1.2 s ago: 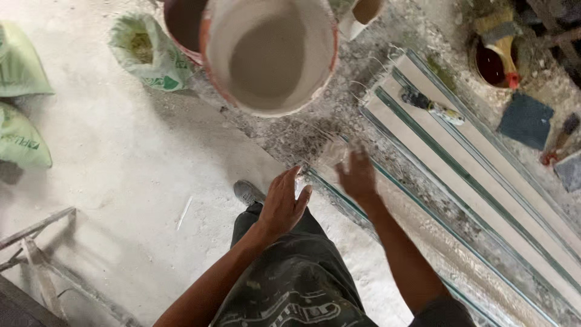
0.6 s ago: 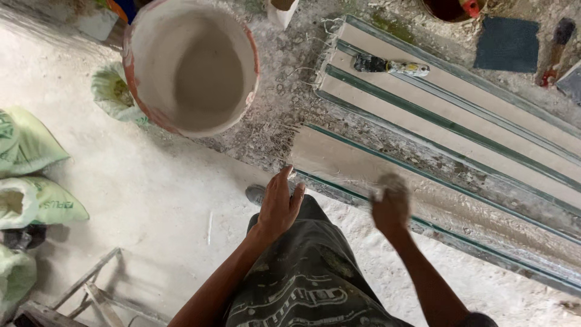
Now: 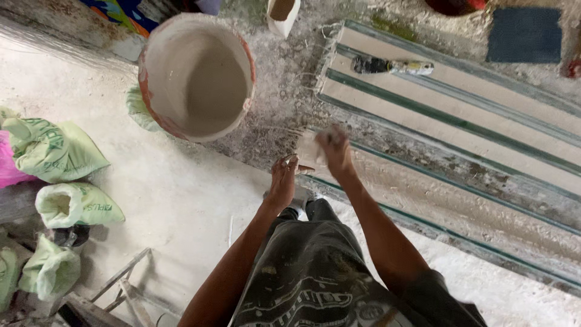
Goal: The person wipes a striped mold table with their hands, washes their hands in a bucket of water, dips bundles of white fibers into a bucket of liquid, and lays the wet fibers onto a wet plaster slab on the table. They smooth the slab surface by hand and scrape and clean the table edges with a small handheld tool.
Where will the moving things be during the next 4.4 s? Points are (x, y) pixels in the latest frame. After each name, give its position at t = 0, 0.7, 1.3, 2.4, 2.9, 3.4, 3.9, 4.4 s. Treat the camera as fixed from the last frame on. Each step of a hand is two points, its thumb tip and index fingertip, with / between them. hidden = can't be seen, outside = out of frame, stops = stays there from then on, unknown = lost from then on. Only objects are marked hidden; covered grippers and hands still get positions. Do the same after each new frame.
small bundle of white fiber strands: hidden hidden hidden outside (251, 162) (290, 158) (287, 162) (293, 148)
left hand: (298, 158)/(306, 156) (289, 117)/(293, 110) outside outside (243, 170)/(238, 166) (292, 153)/(288, 154) (288, 161)/(291, 160) (295, 144)/(296, 144)
right hand: (311, 137)/(316, 139) (345, 129)/(349, 121) outside outside (258, 183)/(256, 173) (290, 153)/(301, 127) (287, 163)/(287, 138) (294, 153)/(309, 138)

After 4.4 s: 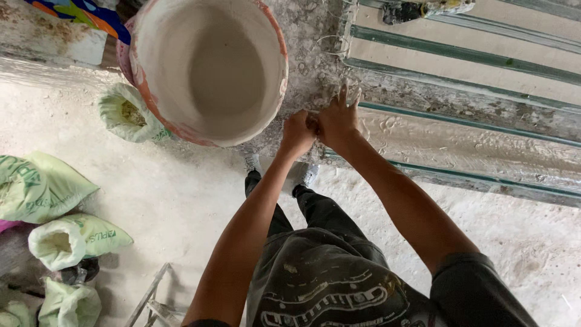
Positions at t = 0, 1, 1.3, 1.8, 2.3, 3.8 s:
small bundle of white fiber strands: (314, 123) (334, 135) (342, 137) (329, 130) (324, 139) (341, 127)
left hand: (318, 118)/(318, 117) (320, 128)/(314, 128) (331, 137)/(309, 126) (331, 119)/(308, 121) (327, 146)/(309, 128) (327, 128)/(294, 98)
right hand: (316, 128)/(328, 108) (345, 136)/(358, 130) (355, 136)/(371, 126) (315, 164)/(324, 135) (324, 165)/(335, 138) (372, 138)/(373, 132)

